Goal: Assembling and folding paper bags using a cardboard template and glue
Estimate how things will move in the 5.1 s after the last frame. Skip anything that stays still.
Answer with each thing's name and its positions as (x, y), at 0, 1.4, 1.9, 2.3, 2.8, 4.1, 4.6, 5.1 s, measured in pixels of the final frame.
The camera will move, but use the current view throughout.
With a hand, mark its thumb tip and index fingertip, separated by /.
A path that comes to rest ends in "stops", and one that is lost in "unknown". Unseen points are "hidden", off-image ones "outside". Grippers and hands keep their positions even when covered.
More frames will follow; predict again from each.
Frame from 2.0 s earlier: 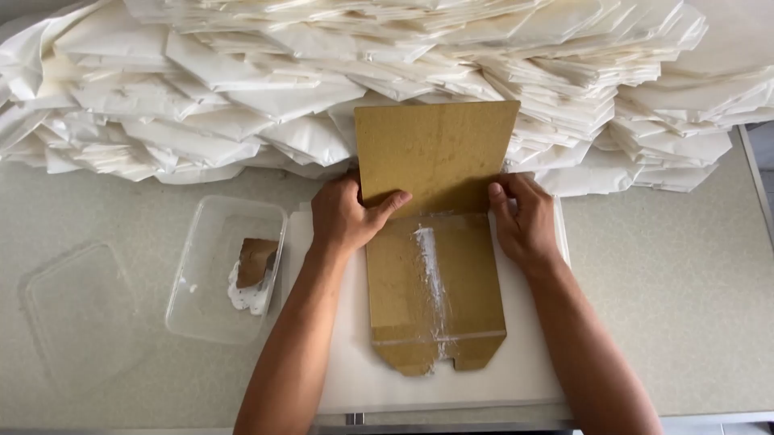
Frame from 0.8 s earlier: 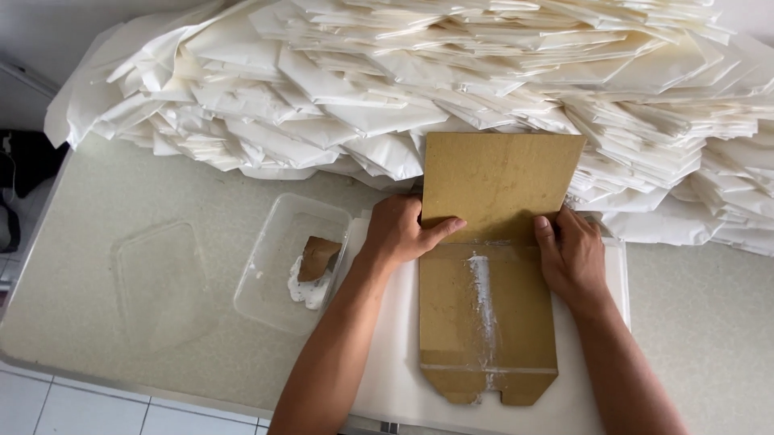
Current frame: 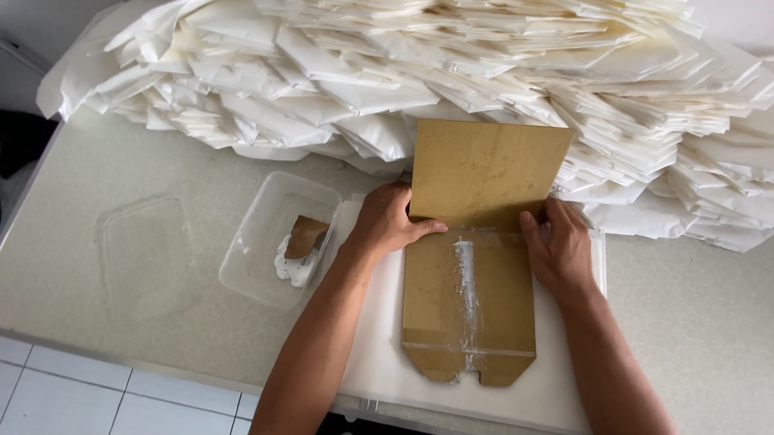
brown cardboard template: (472, 242) (470, 239) (470, 238) (468, 237) (469, 237) (464, 236) (459, 229) (462, 227)
white paper sheet: (553, 332) (563, 329) (563, 327) (561, 326) (570, 332) (504, 327) stops
left hand: (448, 230)/(416, 211) (442, 220)/(415, 208) (442, 220)/(414, 207) (441, 219)/(403, 214) (440, 218)/(418, 210) (435, 217)/(410, 213) (435, 217)/(413, 213) (442, 218)/(412, 209)
right hand: (524, 213)/(538, 221) (538, 239)/(554, 230) (527, 256)/(555, 213) (533, 251)/(550, 221) (558, 244)/(570, 214) (499, 255)/(508, 231) (492, 247)/(488, 237) (480, 262)/(475, 257)

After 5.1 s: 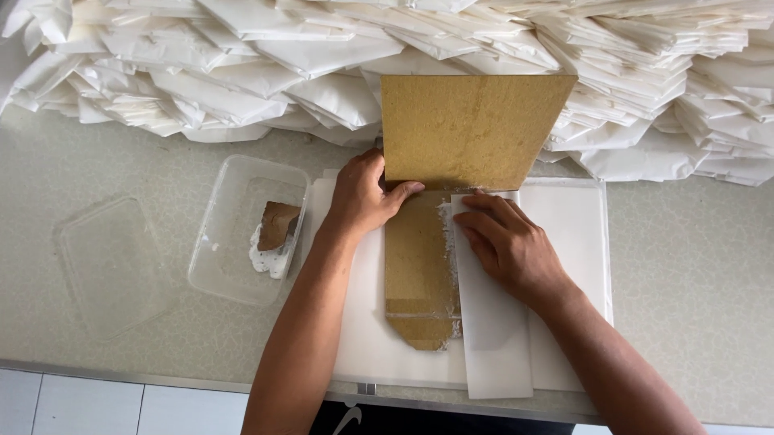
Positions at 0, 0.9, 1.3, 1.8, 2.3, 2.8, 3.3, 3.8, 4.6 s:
left hand: (422, 186)/(388, 179) (466, 223)/(378, 134) (463, 222)/(380, 135) (463, 224)/(378, 135) (463, 223)/(381, 135) (464, 224)/(379, 133) (465, 224)/(381, 134) (463, 222)/(380, 134) (466, 229)/(382, 136)
right hand: (467, 230)/(461, 225) (467, 226)/(476, 210) (499, 209)/(520, 189) (503, 200)/(509, 188) (520, 198)/(536, 200) (511, 219)/(524, 216) (512, 214)/(520, 189) (514, 204)/(517, 191) (517, 202)/(528, 209)

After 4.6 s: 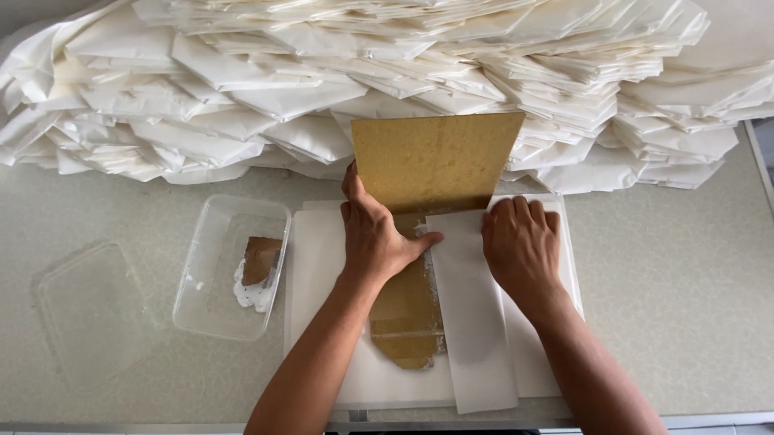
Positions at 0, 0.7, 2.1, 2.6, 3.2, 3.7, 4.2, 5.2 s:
white paper sheet: (469, 312) (471, 312) (457, 293) (461, 265) (474, 279) (535, 305) (540, 304) (467, 334)
left hand: (443, 247)/(356, 167) (444, 241)/(356, 171) (398, 202)/(353, 159) (402, 203)/(353, 162) stops
right hand: (488, 218)/(498, 223) (496, 242)/(503, 251) (452, 312)/(457, 259) (455, 332)/(461, 277) (488, 345)/(479, 310) (551, 311)/(576, 271) (529, 248)/(546, 229) (444, 247)/(449, 231)

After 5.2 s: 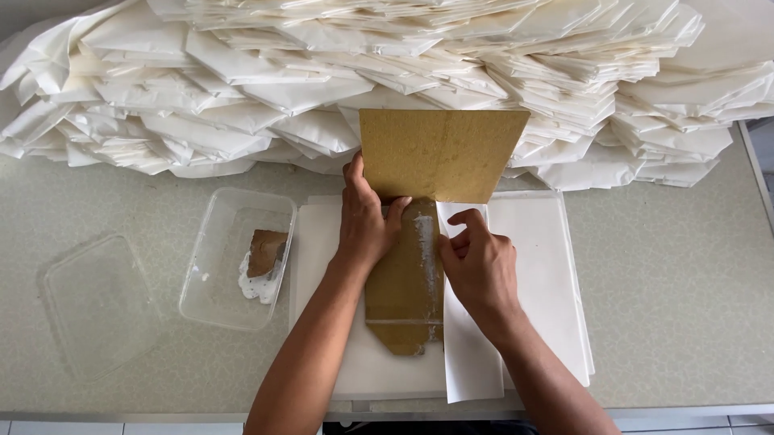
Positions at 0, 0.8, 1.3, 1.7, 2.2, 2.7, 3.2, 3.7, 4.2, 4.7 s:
white paper sheet: (469, 326) (457, 298) (453, 301) (450, 303) (455, 295) (456, 294) (456, 296) (452, 334) (455, 333) (514, 301)
right hand: (447, 241)/(452, 226) (442, 278)/(425, 262) (445, 288)/(422, 270) (438, 291)/(418, 269) (412, 316)/(421, 271) (427, 296)/(428, 267) (446, 279)/(434, 266) (416, 249)/(434, 236) (432, 243)/(432, 229) (531, 235)/(540, 209)

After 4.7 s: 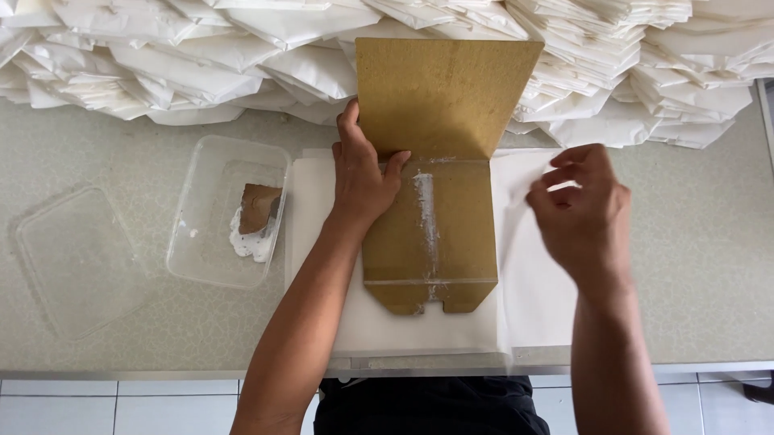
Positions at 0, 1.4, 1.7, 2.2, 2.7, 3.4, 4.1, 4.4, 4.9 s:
brown cardboard template: (429, 174) (435, 175) (434, 174) (422, 170) (420, 169) (430, 156) stops
white paper sheet: (520, 260) (541, 262) (510, 267) (461, 299) (459, 302) (467, 261) stops
left hand: (405, 154)/(358, 98) (406, 157)/(365, 105) (408, 155)/(360, 104) (409, 155)/(359, 99) (411, 157)/(360, 99) (428, 183)/(358, 98) (435, 176)/(355, 105) (430, 181)/(357, 99) (427, 178)/(357, 100)
right hand: (542, 192)/(554, 164) (559, 179)/(575, 167) (494, 185)/(502, 168) (437, 202)/(439, 187) (429, 210)/(424, 197) (497, 199)/(501, 202) (510, 284)/(512, 302) (496, 198)/(502, 210) (510, 285)/(512, 298)

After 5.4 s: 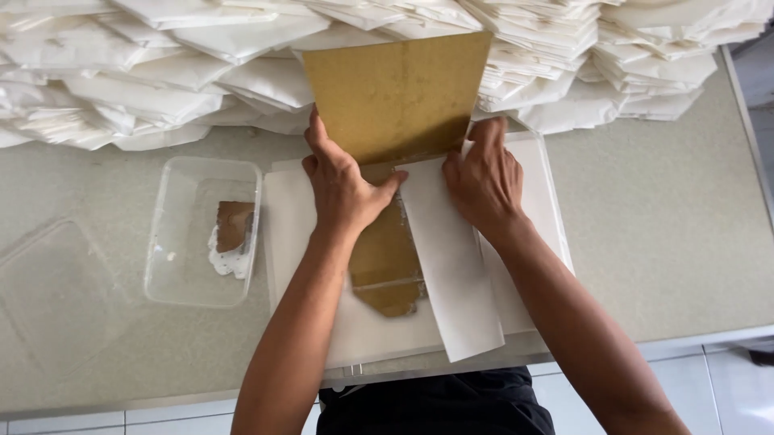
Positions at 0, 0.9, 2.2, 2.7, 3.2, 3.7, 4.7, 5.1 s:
brown cardboard template: (394, 160) (399, 162) (411, 157) (411, 158) (414, 163) (407, 150) stops
white paper sheet: (450, 259) (453, 258) (457, 259) (466, 260) (486, 256) (448, 247) stops
left hand: (404, 183)/(316, 111) (343, 220)/(312, 174) (421, 280)/(436, 278) (445, 243)/(431, 215) (469, 241)/(464, 219) (416, 241)/(401, 218) (410, 244)/(399, 227) (411, 245)/(400, 230)
right hand: (461, 158)/(473, 142) (454, 158)/(460, 147) (456, 157)/(462, 145) (452, 153)/(463, 146) (453, 151)/(466, 147) (456, 147)/(463, 143) (470, 150)/(472, 140) (495, 130)/(470, 135)

